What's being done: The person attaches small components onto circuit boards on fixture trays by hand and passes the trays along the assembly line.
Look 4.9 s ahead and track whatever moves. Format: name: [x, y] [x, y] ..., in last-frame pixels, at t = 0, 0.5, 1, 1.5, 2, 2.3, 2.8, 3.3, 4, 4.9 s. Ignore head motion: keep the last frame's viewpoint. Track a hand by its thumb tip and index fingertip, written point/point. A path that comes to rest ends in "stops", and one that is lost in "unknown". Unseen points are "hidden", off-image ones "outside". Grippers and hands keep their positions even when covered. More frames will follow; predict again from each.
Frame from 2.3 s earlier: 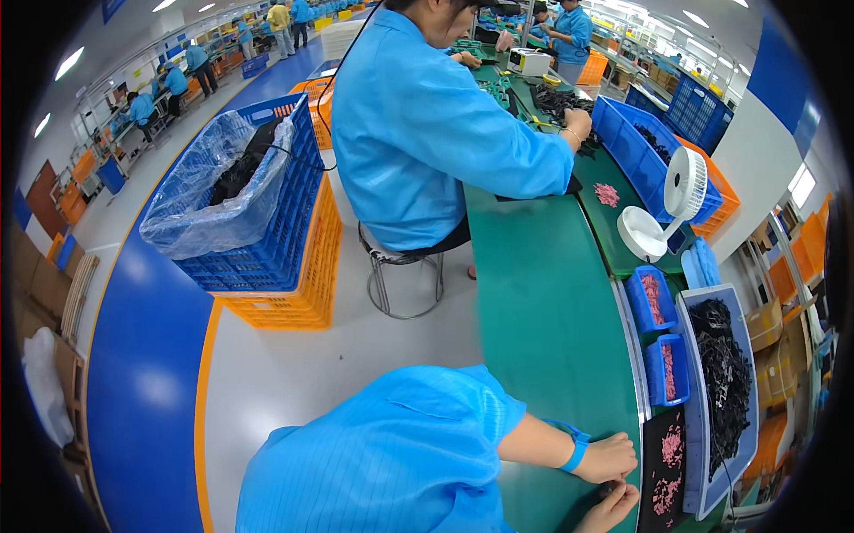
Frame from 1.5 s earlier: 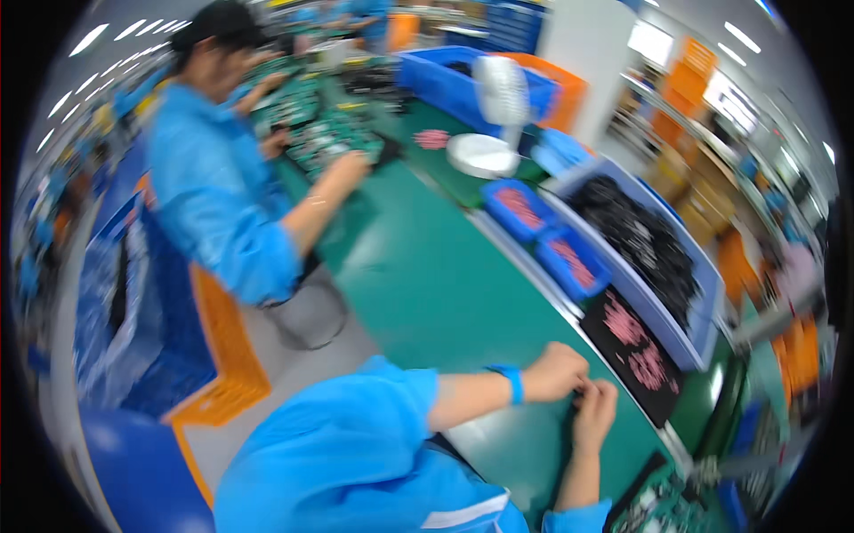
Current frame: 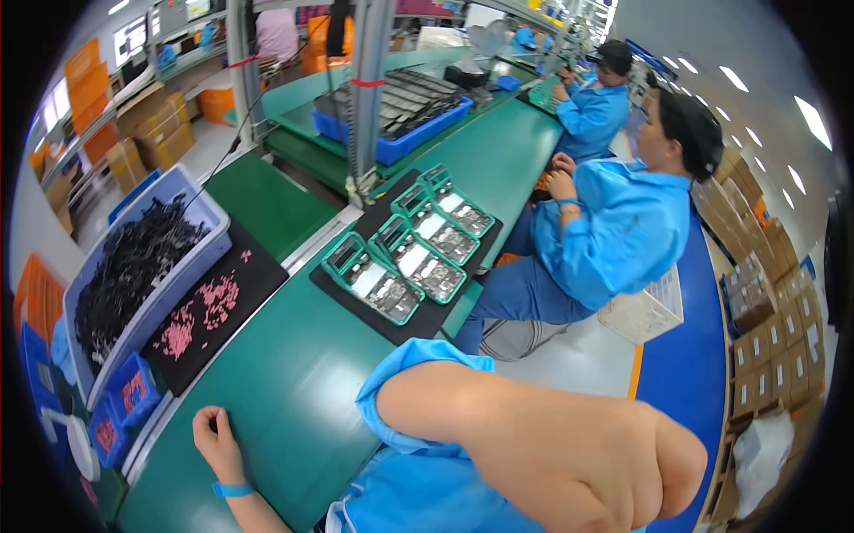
left hand: [216, 411]/[218, 416] [220, 413]/[220, 417] [219, 412]/[219, 416] [227, 417]/[225, 419] [243, 420]/[243, 422] [243, 428]/[242, 429] [239, 432]/[239, 435] [244, 427]/[243, 430] [249, 417]/[243, 416] unknown
right hand: [662, 512]/[657, 512] [633, 528]/[632, 531] [659, 530]/[654, 532] [549, 461]/[515, 448] [255, 371]/[256, 368] [261, 370]/[256, 367] [258, 376]/[253, 371] [256, 377]/[248, 371] [247, 389]/[247, 387] [250, 361]/[254, 361]

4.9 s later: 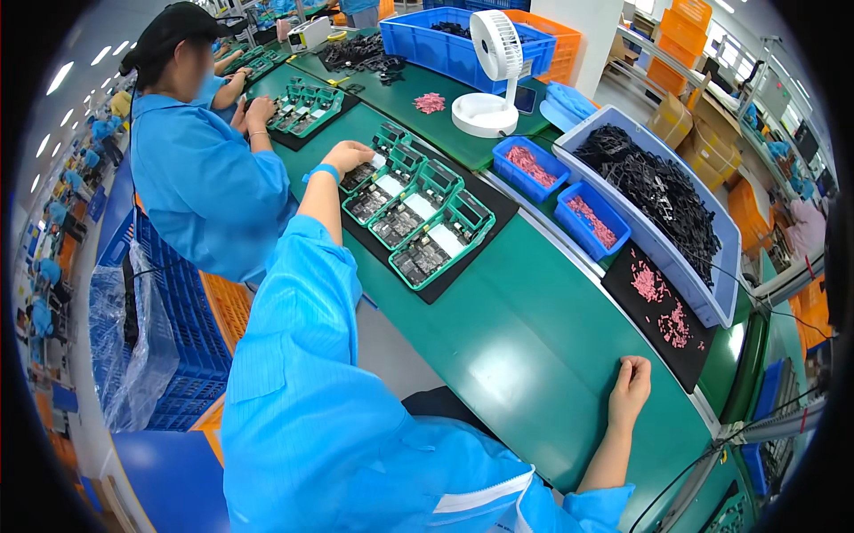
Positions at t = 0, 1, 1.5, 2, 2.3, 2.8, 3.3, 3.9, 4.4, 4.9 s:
black tray with four green circuit board housings: [416, 213] [525, 372] [545, 373] stops
left hand: [374, 152]/[371, 152] [433, 427]/[437, 425] [456, 465]/[456, 466] [452, 399]/[457, 395] [585, 360]/[596, 357] [607, 361]/[606, 357] [603, 360]/[600, 355] [587, 367]/[587, 360] [647, 293]/[647, 288] [640, 304]/[638, 301]
right hand: [629, 361]/[627, 363] [640, 332]/[638, 333] [635, 326]/[635, 325] [634, 335]/[634, 334] [634, 338]/[635, 335] [629, 350]/[628, 338] [628, 351]/[631, 336] [653, 338]/[654, 329] [651, 320]/[655, 320] [663, 352]/[665, 352]

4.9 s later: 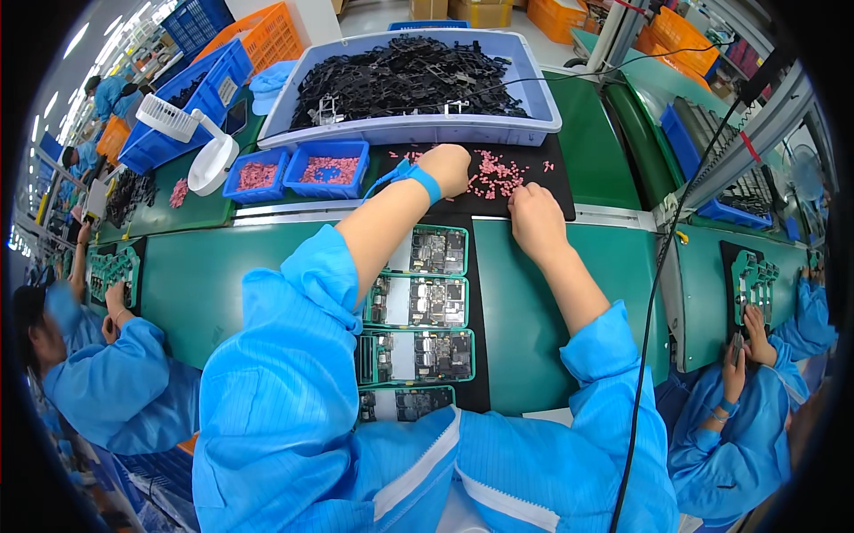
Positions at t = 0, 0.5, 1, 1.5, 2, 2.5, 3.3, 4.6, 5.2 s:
left hand: [457, 184]/[454, 182] [464, 188]/[461, 183] [459, 210]/[458, 205] [444, 328]/[442, 324] [445, 333]/[441, 330] [437, 335]/[434, 331] [446, 198]/[450, 191] [439, 247]/[438, 245] [432, 252]/[435, 248]
right hand: [515, 205]/[518, 204] [517, 204]/[517, 202] [512, 229]/[516, 228] [493, 313]/[495, 312] [476, 353]/[480, 351] [442, 388]/[444, 383] [457, 407]/[438, 393] [483, 255]/[488, 254] [486, 276]/[487, 272]

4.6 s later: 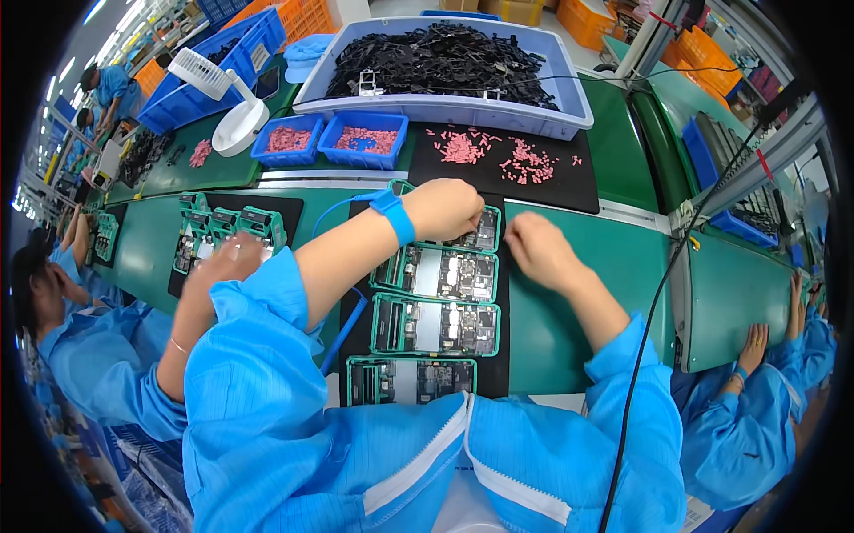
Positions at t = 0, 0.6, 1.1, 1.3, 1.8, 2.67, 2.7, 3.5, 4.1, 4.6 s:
black tray with four green circuit board housings: [434, 300] [434, 300] [434, 300] [434, 300] [434, 300] [434, 300] [434, 300] [519, 295] [659, 294] [669, 303]
black tray with four green circuit board housings: [233, 243] [233, 243] [233, 243] [233, 243] [233, 243] [233, 243] [233, 243] [231, 246] [278, 253] [369, 295]
left hand: [468, 224]/[466, 222] [460, 229]/[463, 225] [455, 231]/[466, 229] [467, 237]/[462, 228] [469, 239]/[461, 229] [132, 404]/[101, 316] [108, 362]/[88, 272] [191, 211]/[187, 212] [211, 239]/[204, 234] [300, 374]/[306, 360]
right hand: [509, 236]/[514, 235] [510, 257]/[511, 253] [510, 259]/[514, 258] [493, 275]/[494, 271] [480, 279]/[482, 278] [508, 242]/[506, 225] [515, 230]/[520, 214] [603, 284]/[614, 274] [706, 322]/[710, 330] [665, 326]/[686, 319]

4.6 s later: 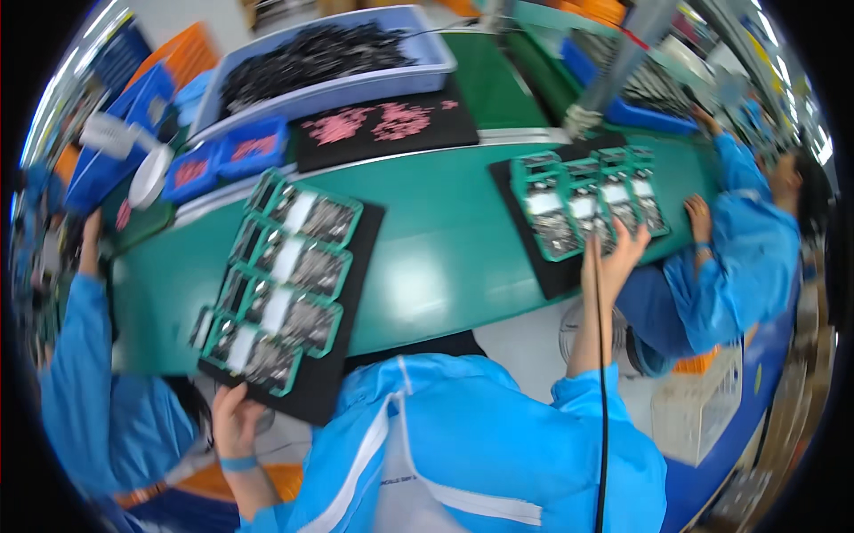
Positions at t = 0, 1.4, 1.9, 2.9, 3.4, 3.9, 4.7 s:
black tray with four green circuit board housings: [583, 207] [687, 189] stops
black tray with four green circuit board housings: [283, 293] [351, 270] stops
left hand: [241, 384]/[245, 370] [348, 396]/[275, 319] [233, 202]/[236, 187] [356, 176]/[354, 174] [357, 194]/[355, 193] [343, 200]/[359, 195] [360, 200]/[359, 197]
right hand: [593, 234]/[615, 220] [365, 143]/[367, 139] [360, 136]/[363, 133] [408, 196]/[412, 196] [409, 198]/[412, 199] [386, 227]/[388, 227] [386, 233]/[390, 234]

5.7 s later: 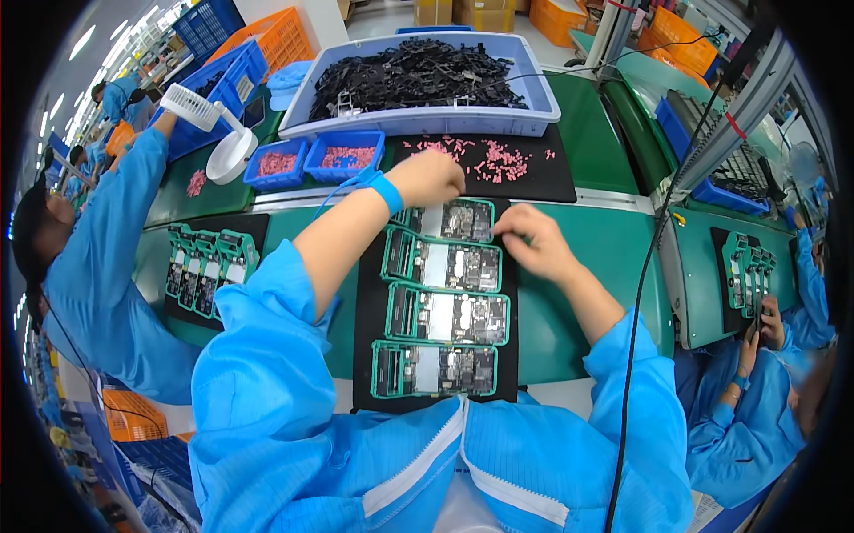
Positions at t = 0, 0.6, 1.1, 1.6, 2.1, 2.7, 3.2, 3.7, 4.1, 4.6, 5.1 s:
left hand: [452, 196]/[458, 194] [473, 181]/[472, 178] [472, 178]/[467, 176] [469, 202]/[466, 200] [463, 206]/[463, 204] [462, 208]/[464, 208] [481, 177]/[480, 174] [479, 178]/[476, 175] [476, 181]/[471, 175] [477, 251]/[474, 246] [480, 291]/[476, 291]
right hand: [511, 238]/[497, 233] [500, 176]/[501, 175] [501, 179]/[501, 178] [512, 228]/[513, 226] [505, 236]/[507, 235] [489, 246]/[494, 248] [496, 259]/[490, 254] [499, 181]/[502, 179] [491, 179]/[496, 179] [519, 257]/[520, 257] [519, 270]/[520, 269]

